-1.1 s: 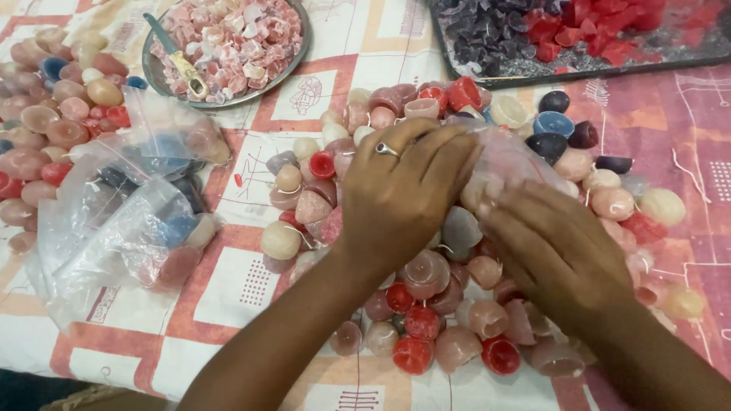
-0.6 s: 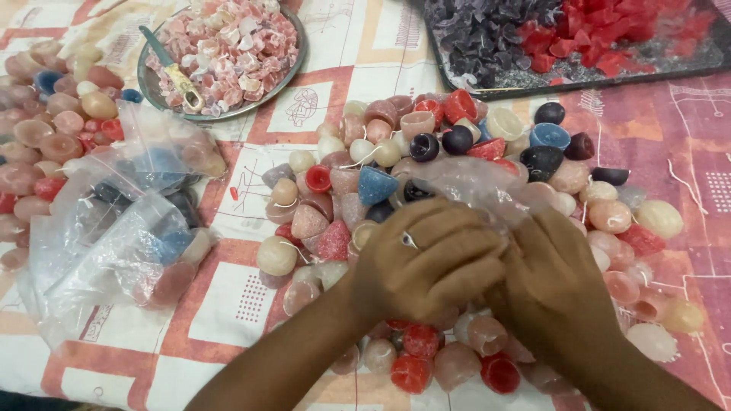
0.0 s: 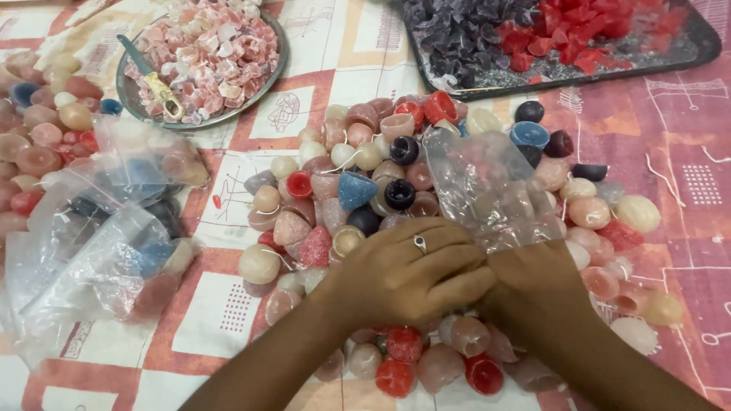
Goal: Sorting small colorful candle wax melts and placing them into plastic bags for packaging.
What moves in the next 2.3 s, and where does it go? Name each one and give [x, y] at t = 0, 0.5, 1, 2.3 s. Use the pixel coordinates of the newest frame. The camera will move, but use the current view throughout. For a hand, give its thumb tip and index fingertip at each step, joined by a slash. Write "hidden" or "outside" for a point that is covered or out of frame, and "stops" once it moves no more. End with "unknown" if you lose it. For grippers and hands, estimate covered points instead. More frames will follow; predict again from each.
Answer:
clear plastic zip bag: [491, 192] [470, 164] [493, 228] [500, 213]
left hand: [467, 281]/[485, 273] [437, 188]/[459, 169] [419, 236]/[450, 206] [445, 223]/[476, 185]
right hand: [387, 333]/[388, 296] [601, 209]/[588, 193] [595, 169]/[599, 154] [558, 224]/[567, 203]

